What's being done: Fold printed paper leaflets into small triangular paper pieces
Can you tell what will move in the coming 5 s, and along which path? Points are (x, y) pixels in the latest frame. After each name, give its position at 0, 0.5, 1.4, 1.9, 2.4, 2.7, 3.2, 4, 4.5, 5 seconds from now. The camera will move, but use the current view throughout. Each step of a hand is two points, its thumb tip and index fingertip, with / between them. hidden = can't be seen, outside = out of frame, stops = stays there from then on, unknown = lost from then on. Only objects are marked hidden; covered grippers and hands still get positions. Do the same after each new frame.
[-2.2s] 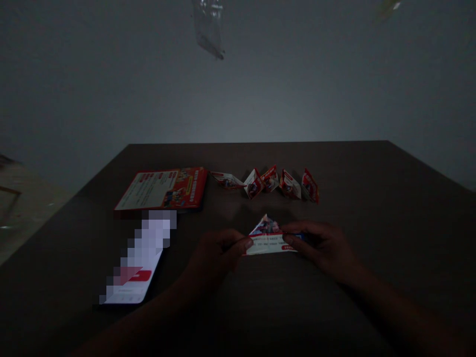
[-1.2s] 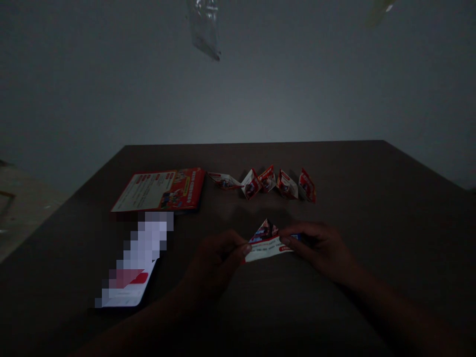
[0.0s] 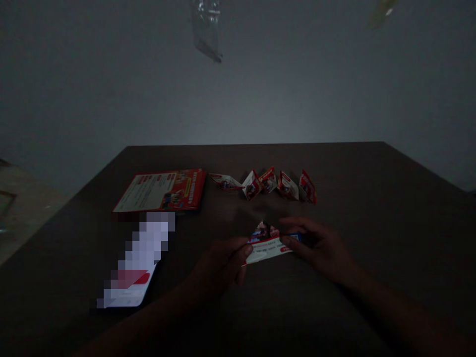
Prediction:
left hand: (251, 247)/(250, 269) (246, 243)/(245, 264) (248, 243)/(248, 262) (248, 244)/(247, 263) (249, 245)/(249, 264) (250, 245)/(249, 264) (249, 245)/(249, 263) (249, 244)/(250, 262) (249, 245)/(253, 260) (250, 246)/(251, 263)
right hand: (284, 240)/(278, 226) (300, 213)/(303, 236) (284, 240)/(283, 248) (283, 244)/(284, 249) (284, 240)/(286, 251) (283, 243)/(284, 248) stops

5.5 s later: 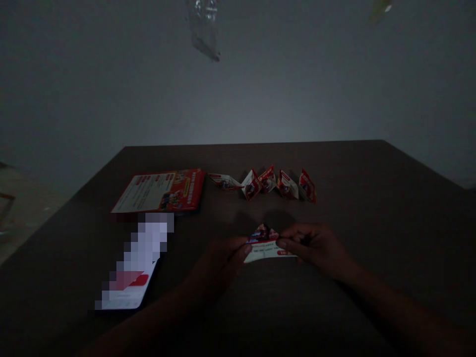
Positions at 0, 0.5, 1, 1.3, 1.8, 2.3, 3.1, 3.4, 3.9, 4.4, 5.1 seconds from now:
folded red and white printed leaflet: (263, 245) (263, 245) (265, 244) (268, 252) (264, 272) (263, 274) (254, 258) (258, 255) (264, 263) stops
left hand: (250, 246)/(253, 262) (249, 243)/(249, 261) (251, 245)/(258, 259) (255, 253)/(261, 265) (258, 257)/(257, 272) (257, 255)/(252, 272) (243, 238)/(248, 232) (263, 272)/(256, 234) (266, 289)/(257, 232) (261, 283)/(254, 232) (264, 289)/(258, 237)
right hand: (278, 244)/(280, 248) (279, 243)/(274, 247) (279, 245)/(275, 249) (278, 246)/(271, 252) (271, 262)/(268, 270) (269, 266)/(261, 270) (273, 271)/(265, 246) (272, 262)/(266, 246) (269, 263)/(264, 248) (275, 288)/(261, 248) (275, 295)/(261, 251)

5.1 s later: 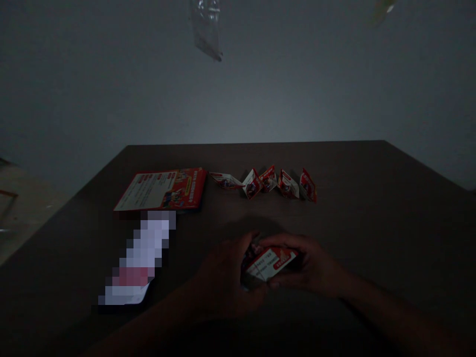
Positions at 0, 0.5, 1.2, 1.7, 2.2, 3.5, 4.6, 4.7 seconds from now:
folded red and white printed leaflet: (265, 262) (260, 252) (260, 253) (279, 258) (273, 257) (275, 264) (261, 267) (260, 268)
left hand: (263, 287)/(257, 236) (261, 279)/(254, 233) (262, 275)/(258, 235) (254, 258)/(259, 236) (267, 282)/(262, 233) (273, 288)/(272, 249) (269, 327)/(267, 236) (269, 327)/(267, 235)
right hand: (274, 293)/(260, 250) (276, 256)/(277, 234) (269, 270)/(251, 275) (284, 261)/(271, 265) (281, 268)/(270, 272) (290, 280)/(291, 303) (273, 283)/(276, 307) (273, 284)/(279, 309)

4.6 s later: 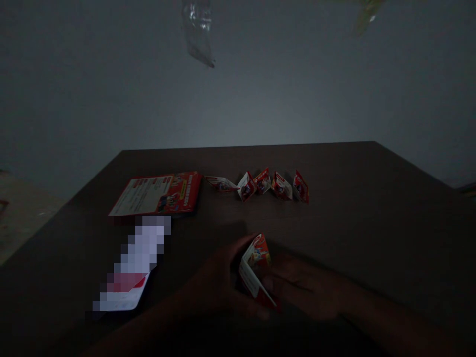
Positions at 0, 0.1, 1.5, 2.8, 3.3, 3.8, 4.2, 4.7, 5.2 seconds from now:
folded red and white printed leaflet: (255, 269) (255, 270) (252, 262) (249, 261) (250, 269) (251, 269) (254, 259) (257, 256) (258, 248)
left hand: (263, 328)/(261, 238) (263, 328)/(261, 237) (263, 293)/(261, 262) (256, 265)/(259, 263) (254, 264)/(249, 277) (255, 266)/(247, 282) (252, 258)/(256, 253) (251, 257)/(256, 255) (245, 246)/(248, 252)
right hand: (266, 284)/(270, 308) (266, 285)/(272, 310) (268, 282)/(271, 297) (266, 264)/(264, 260) (267, 255)/(264, 256) (265, 256)/(265, 262) (268, 243)/(270, 249) (268, 246)/(266, 246) (273, 238)/(269, 238)

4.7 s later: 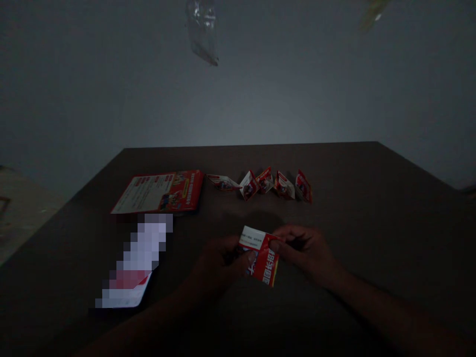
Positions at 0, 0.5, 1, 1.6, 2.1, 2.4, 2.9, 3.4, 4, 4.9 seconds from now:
folded red and white printed leaflet: (260, 254) (260, 246) (256, 250) (254, 250) (253, 248) (254, 247) (253, 248) (253, 246) (255, 252) (258, 251)
left hand: (254, 255)/(259, 253) (248, 244)/(250, 250) (262, 285)/(248, 222) (262, 280)/(250, 224) (256, 271)/(251, 229) (254, 269)/(251, 230) (253, 267)/(252, 230) (251, 259)/(254, 234) (247, 253)/(253, 237) (254, 258)/(256, 237)
right hand: (270, 245)/(269, 244) (276, 236)/(272, 237) (271, 240)/(269, 243) (269, 241)/(268, 245) (267, 241)/(266, 244) (267, 241)/(266, 243) (266, 242)/(266, 244) (266, 241)/(266, 244) (263, 259)/(259, 256) (264, 250)/(264, 256)

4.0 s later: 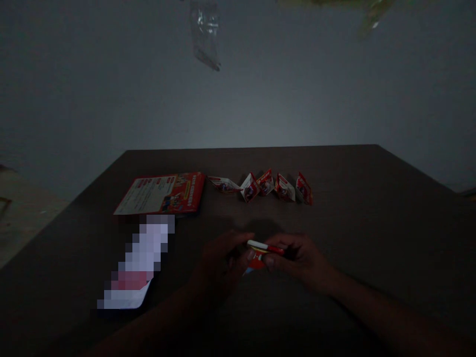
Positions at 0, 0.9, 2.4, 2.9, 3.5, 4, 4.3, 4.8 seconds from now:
left hand: (248, 255)/(254, 238) (255, 260)/(257, 239) (261, 264)/(256, 282) (260, 264)/(261, 274) (258, 260)/(257, 270) (256, 258)/(253, 274) (255, 254)/(253, 272) (251, 253)/(252, 275)
right hand: (264, 261)/(260, 257) (265, 251)/(265, 258) (269, 247)/(268, 254) (266, 251)/(266, 255) (265, 255)/(264, 257) (265, 257)/(262, 259) stops

